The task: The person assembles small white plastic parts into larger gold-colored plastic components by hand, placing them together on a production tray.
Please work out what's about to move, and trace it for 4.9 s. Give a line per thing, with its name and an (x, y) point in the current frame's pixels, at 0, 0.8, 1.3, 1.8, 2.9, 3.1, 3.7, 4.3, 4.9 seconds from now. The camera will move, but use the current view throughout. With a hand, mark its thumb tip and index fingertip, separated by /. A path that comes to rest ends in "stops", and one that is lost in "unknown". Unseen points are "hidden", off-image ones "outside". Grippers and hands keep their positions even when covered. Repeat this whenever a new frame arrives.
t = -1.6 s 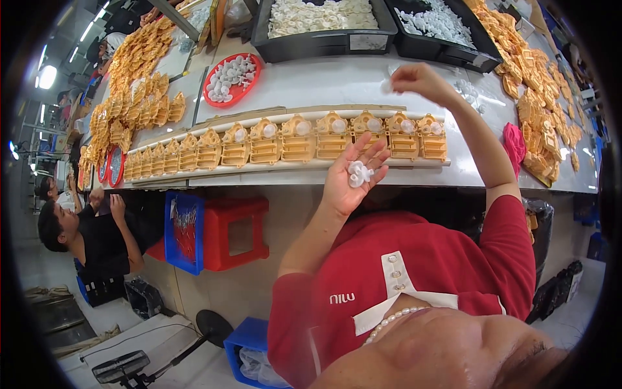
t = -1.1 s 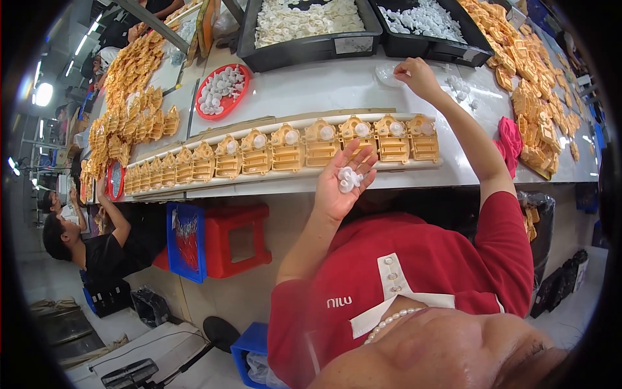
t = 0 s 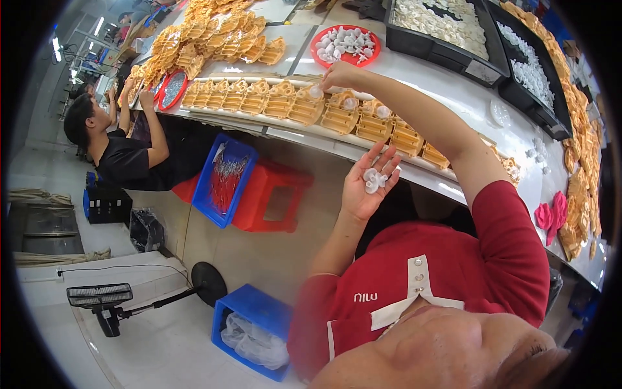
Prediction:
handful of white plastic gears: (374, 180) (363, 169) (391, 161) (411, 175) (401, 175) (370, 177) (351, 178) (359, 175) (340, 158)
white plastic gear: hidden hidden hidden (509, 112) (412, 68) (299, 83) (288, 90) stops
left hand: (363, 155)/(380, 143) (341, 145)/(363, 132) (364, 135)/(394, 125) (401, 144)/(421, 139) (389, 146)/(406, 138) (356, 153)/(371, 140) (336, 155)/(350, 141) (344, 153)/(357, 139) (315, 136)/(332, 119)
right hand: (322, 88)/(325, 86) (333, 92)/(334, 90) (392, 149)/(386, 144) (506, 110)/(507, 109) (418, 74)/(410, 73) (305, 81)/(305, 78) (293, 86)/(298, 84) (292, 85)/(299, 83) (333, 112)/(326, 109)

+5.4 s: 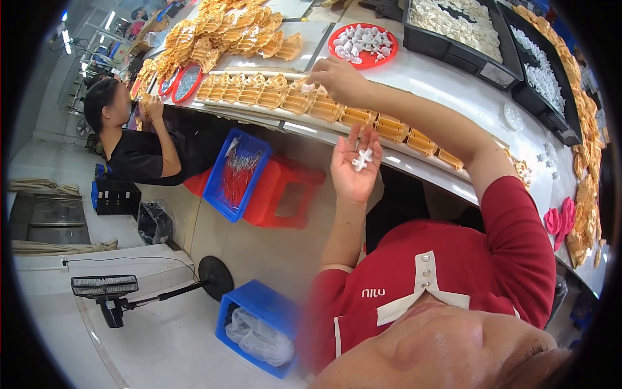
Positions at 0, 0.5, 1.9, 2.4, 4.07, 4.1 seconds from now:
handful of white plastic gears: (363, 159) (380, 149) hidden hidden hidden hidden
white plastic gear: hidden hidden (499, 83) (282, 80) (282, 85) (283, 85)
white plastic gear: hidden hidden (409, 157) (350, 156) stops
left hand: (339, 138)/(358, 124) (366, 127)/(384, 114) (399, 140)/(413, 131) (337, 144)/(346, 131) stops
right hand: (324, 83)/(311, 81) (398, 152)/(390, 140) (501, 90)/(493, 84) (282, 73)/(284, 75) (285, 82)/(280, 80) (285, 82)/(282, 80)

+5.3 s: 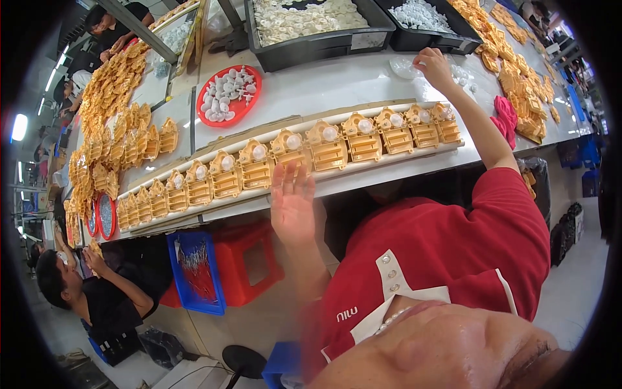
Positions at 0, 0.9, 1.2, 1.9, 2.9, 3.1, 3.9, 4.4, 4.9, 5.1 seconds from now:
white plastic gear: (420, 64) (287, 57) (165, 169) (159, 187) (153, 191) stops
left hand: (273, 192)/(278, 165) (264, 199)/(266, 176) (250, 226)/(249, 206) (248, 233)/(248, 216) (246, 233)/(245, 210) (255, 222)/(259, 198) (472, 149)/(477, 112) (396, 146)/(385, 125) (398, 149)/(383, 131) (408, 137)/(390, 121)
right hand: (416, 65)/(417, 64) (302, 55)/(295, 60) (168, 162)/(173, 156) (161, 180)/(166, 178) (173, 179)/(168, 179) (242, 112)/(236, 111) (434, 14)/(433, 11) (396, 25)/(391, 22) (370, 43)/(369, 41) (376, 38)/(377, 39)

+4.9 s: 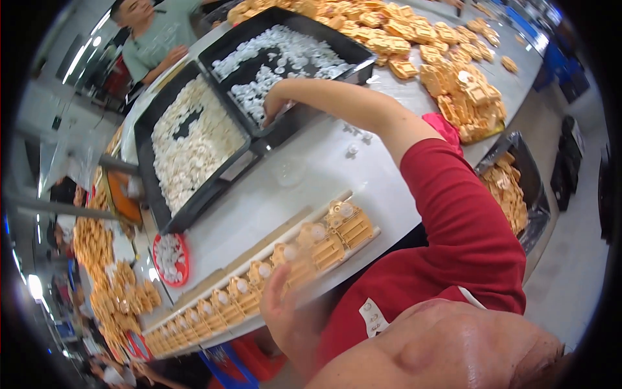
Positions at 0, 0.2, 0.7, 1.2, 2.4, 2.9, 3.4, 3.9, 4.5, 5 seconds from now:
handful of white gears with shafts: hidden hidden hidden (284, 75) (285, 76) (298, 115) (319, 177) (319, 241) (326, 259) (327, 260)
white gear with shaft: hidden hidden hidden hidden hidden hidden (328, 161) (341, 183) (345, 192) (343, 195)
left hand: (293, 288)/(279, 269) (294, 281)/(281, 260) (301, 280)/(289, 259) (314, 215)/(315, 194) (259, 77)/(268, 66) (274, 108)/(284, 100) (298, 171)/(308, 156) (298, 232)/(310, 218) (309, 249)/(319, 233) (310, 250)/(320, 234)
right hand: (265, 131)/(270, 119) (271, 118)/(278, 111) (277, 124)/(271, 119) (269, 71)/(272, 73) (286, 54)/(275, 46) (306, 101)/(292, 101) (339, 158)/(321, 150) (349, 179)/(336, 169) (351, 190)/(341, 182) (348, 192)/(340, 185)

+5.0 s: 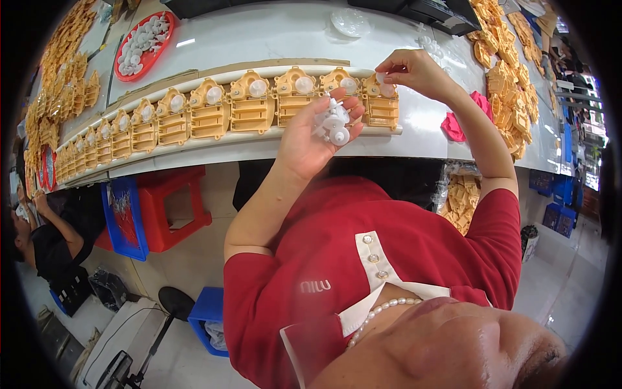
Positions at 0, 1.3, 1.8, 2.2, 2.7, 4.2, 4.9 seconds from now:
handful of white gears with shafts: (332, 123) (354, 127) (343, 133) (343, 133) (343, 132) (321, 129) (314, 125)
white gear with shaft: hidden (351, 98) (344, 73) (341, 74) stops
white gear with shaft: hidden hidden hidden hidden hidden (304, 67) (294, 75)
left hand: (325, 98)/(341, 92) (347, 94)/(364, 93) (339, 105)/(358, 102) (337, 104)/(356, 102) (335, 103)/(355, 99) (298, 103)/(329, 98) (288, 97)/(319, 91)
right hand: (386, 79)/(381, 69) (371, 109)/(357, 98) (355, 74)/(342, 62) (350, 77)/(340, 65) (346, 73)/(343, 63) (322, 67)/(301, 56) (309, 67)/(291, 62)

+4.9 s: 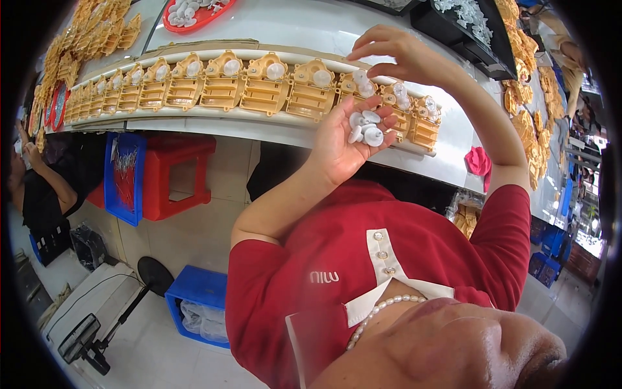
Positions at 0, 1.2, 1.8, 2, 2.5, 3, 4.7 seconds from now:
handful of white gears with shafts: (365, 128) (326, 126) (325, 125) (325, 124) (325, 125) (310, 126) (463, 105)
left hand: (349, 96)/(378, 99) (312, 94)/(341, 92) (313, 93)/(341, 91) (314, 94)/(341, 91) (310, 96)/(339, 90) (299, 99)/(326, 91) (465, 79)/(469, 82)
right hand: (375, 74)/(360, 64) (332, 68)/(313, 62) (334, 70)/(320, 64) (333, 66)/(322, 62) (330, 67)/(315, 62) (377, 52)/(370, 28) (535, 117)/(531, 117)

